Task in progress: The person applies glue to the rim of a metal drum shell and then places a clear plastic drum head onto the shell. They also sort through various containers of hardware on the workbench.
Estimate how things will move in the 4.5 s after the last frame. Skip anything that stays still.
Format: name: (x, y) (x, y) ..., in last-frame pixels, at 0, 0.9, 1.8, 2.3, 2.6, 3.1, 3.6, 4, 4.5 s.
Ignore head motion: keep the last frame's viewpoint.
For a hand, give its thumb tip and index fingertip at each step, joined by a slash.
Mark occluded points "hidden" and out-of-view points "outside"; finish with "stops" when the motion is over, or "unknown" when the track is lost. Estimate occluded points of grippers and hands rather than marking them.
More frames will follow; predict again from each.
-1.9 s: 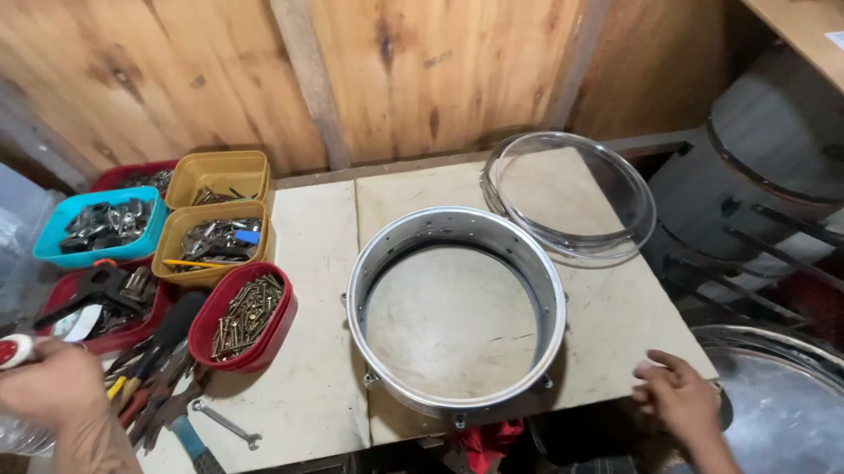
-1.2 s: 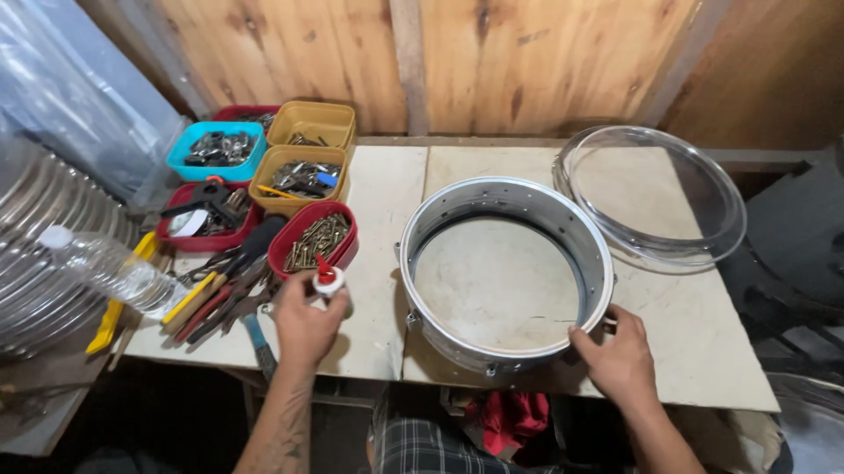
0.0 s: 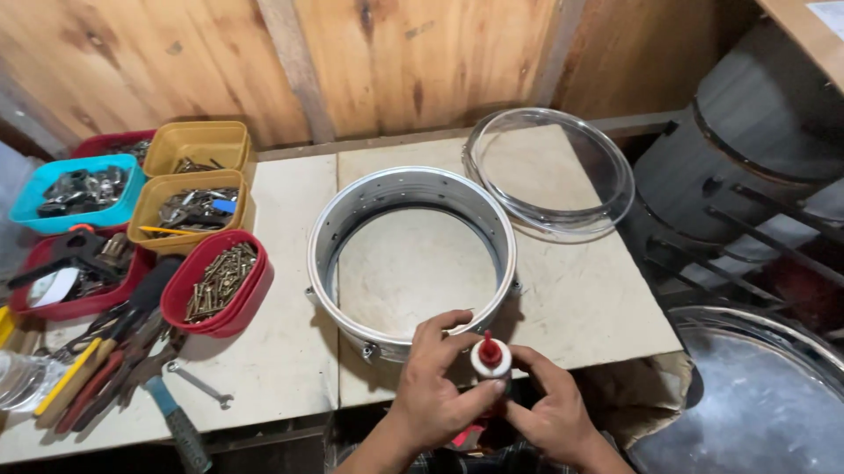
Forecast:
small green and white squeeze bottle with red nozzle: (492, 369) (581, 308) (575, 293) (574, 290) (574, 288) (572, 286) (571, 285) (573, 285) (608, 290)
left hand: (499, 384)/(487, 341) (396, 295)/(382, 285) (398, 298)/(383, 287) (396, 297)/(383, 288) (396, 298)/(383, 288) (396, 298)/(383, 288) (395, 297)/(383, 288) (396, 297)/(383, 288) (411, 350)/(387, 308)
right hand: (492, 394)/(495, 352) (597, 335)/(591, 295) (599, 317)/(583, 278) (601, 310)/(581, 277) (601, 308)/(579, 275) (600, 302)/(577, 273) (597, 301)/(574, 273) (601, 303)/(578, 273) (629, 318)/(619, 274)

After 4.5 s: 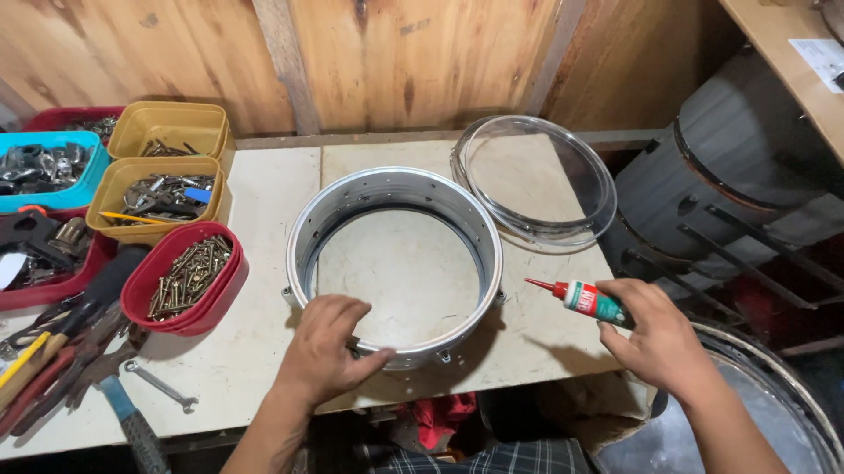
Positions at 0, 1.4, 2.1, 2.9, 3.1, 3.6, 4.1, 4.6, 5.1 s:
small green and white squeeze bottle with red nozzle: (589, 302) (570, 321) (564, 308) (602, 318) (590, 338) (575, 321) (565, 310) (561, 302) (592, 312)
left hand: (391, 355)/(369, 309) (387, 301)/(369, 293) (390, 303)/(370, 295) (382, 362)/(359, 338) (421, 362)/(388, 355) (455, 334)/(431, 319) (401, 319)/(381, 305) (401, 321)/(381, 307) (389, 363)/(367, 323)
right hand: (607, 330)/(600, 286) (587, 345)/(578, 307) (586, 329)/(568, 295) (618, 346)/(610, 304) (605, 365)/(600, 325) (589, 345)/(583, 308) (587, 337)/(571, 296) (583, 327)/(567, 288) (605, 338)/(599, 297)

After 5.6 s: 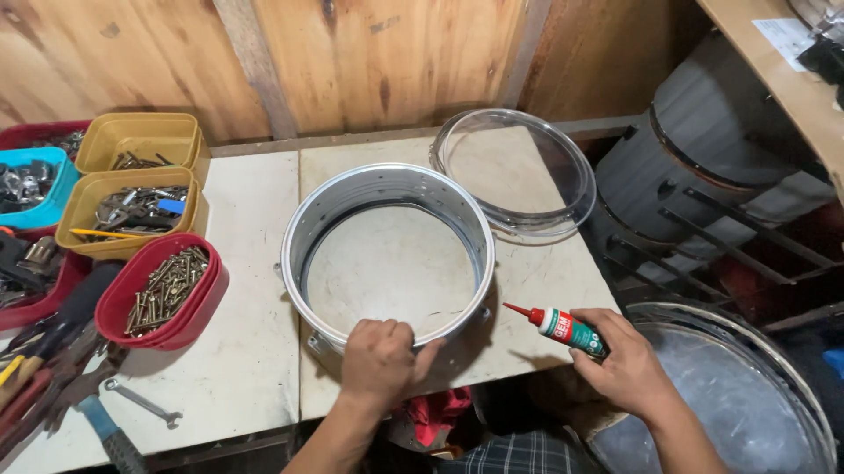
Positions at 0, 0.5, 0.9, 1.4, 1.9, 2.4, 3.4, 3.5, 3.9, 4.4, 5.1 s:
small green and white squeeze bottle with red nozzle: (568, 329) (557, 315) (554, 309) (552, 305) (558, 306) (585, 321) (531, 296) (527, 294) (524, 288) (521, 282) (566, 332)
silver metal drum shell: (388, 263) (392, 261) (391, 260) (390, 261) (390, 261) (394, 262) (355, 267) stops
left hand: (444, 342)/(409, 349) (458, 329)/(424, 335) (459, 329)/(424, 334) (458, 330)/(424, 334) (459, 331)/(425, 336) (362, 348)/(344, 327) (445, 335)/(411, 335) (446, 336)/(412, 335) (446, 337)/(410, 334) (446, 337)/(410, 335) (362, 355)/(343, 341)
right hand: (579, 354)/(572, 316) (571, 338)/(563, 300) (573, 331)/(557, 294) (572, 327)/(554, 290) (578, 332)/(562, 292) (594, 345)/(588, 306) (545, 318)/(534, 282) (542, 316)/(531, 280) (542, 311)/(527, 273) (542, 302)/(525, 266) (575, 355)/(569, 318)

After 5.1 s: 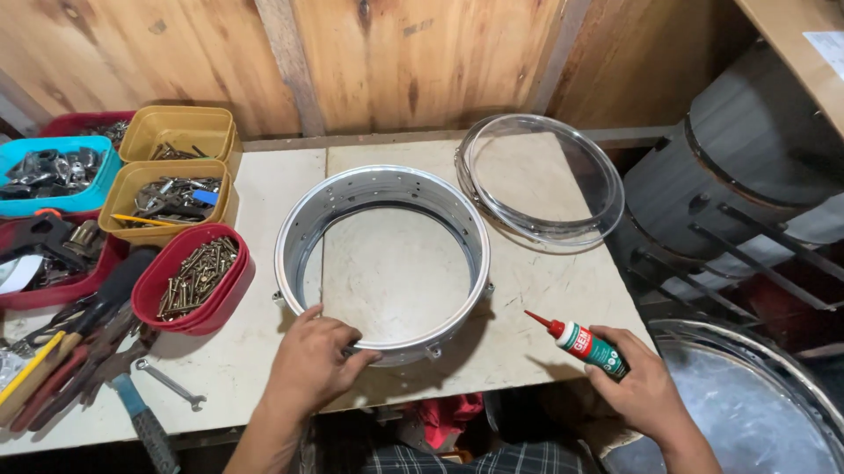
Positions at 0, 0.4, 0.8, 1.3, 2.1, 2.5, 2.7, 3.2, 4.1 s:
small green and white squeeze bottle with red nozzle: (587, 346) (570, 341) (570, 334) (568, 330) (591, 340) (580, 340) (572, 331) (544, 317) (558, 318)
silver metal drum shell: (382, 263) (401, 267) (403, 269) (402, 269) (405, 269) (388, 265) (376, 265) stops
left hand: (380, 355)/(361, 340) (466, 345)/(436, 354) (469, 344)/(442, 341) (468, 342)/(442, 343) (390, 362)/(365, 340) (447, 339)/(410, 350) (458, 325)/(427, 332) (459, 324)/(428, 332) (461, 332)/(432, 325)
right hand: (595, 370)/(590, 332) (581, 366)/(574, 328) (583, 359)/(575, 321) (585, 353)/(572, 315) (601, 366)/(595, 326) (587, 364)/(583, 326) (584, 354)/(578, 317) (556, 340)/(549, 302) (571, 340)/(560, 305)

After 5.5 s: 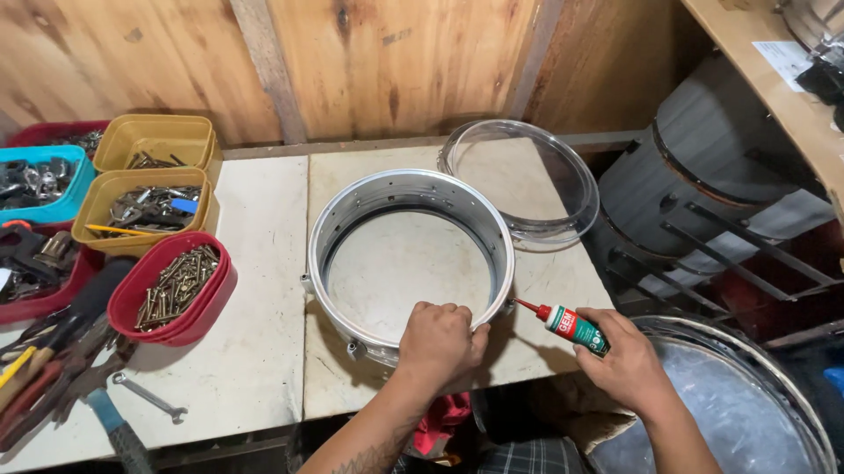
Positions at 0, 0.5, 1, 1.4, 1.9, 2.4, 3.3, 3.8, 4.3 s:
small green and white squeeze bottle with red nozzle: (572, 327) (572, 324) (572, 322) (573, 322) (590, 326) (556, 364) (194, 391) (48, 409) (40, 410)
left hand: (486, 326)/(462, 329) (486, 328)/(463, 329) (487, 327)/(463, 327) (486, 328)/(462, 326) (474, 307)/(459, 303) (404, 363)/(406, 365) (206, 384)/(184, 389) (58, 403)/(20, 418) (51, 411)/outside
right hand: (583, 351)/(578, 313) (584, 347)/(577, 311) (585, 344)/(577, 309) (586, 344)/(578, 310) (594, 346)/(594, 310) (555, 385)/(558, 350) (452, 378)/(450, 371) (495, 392)/(483, 347) (501, 379)/(495, 336)

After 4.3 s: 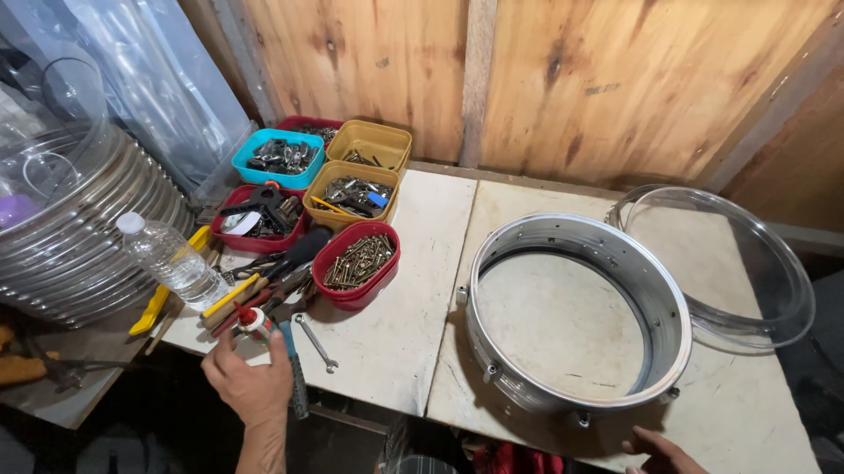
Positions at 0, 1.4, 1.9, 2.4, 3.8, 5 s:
red oval tub of long screws: (356, 263) (373, 272) (376, 273) (376, 273) (377, 307) (391, 316)
yellow tub with a few screws and a green item: (369, 150) (369, 150) (374, 147) (416, 154) (449, 219) (449, 219)
yellow tub of hardware with a pencil and blue item: (352, 198) (352, 198) (352, 198) (352, 198) (352, 198) (366, 174)
left hand: (277, 330)/(229, 329) (434, 256)/(429, 251) (413, 172)/(407, 153) (441, 184)/(443, 187) (403, 337)/(398, 318) (378, 191)/(368, 199)
right hand: (632, 470)/(635, 420) (555, 350)/(564, 336) (557, 362)/(566, 346) (556, 360)/(566, 345) (558, 351)/(567, 339) (561, 351)/(570, 341)

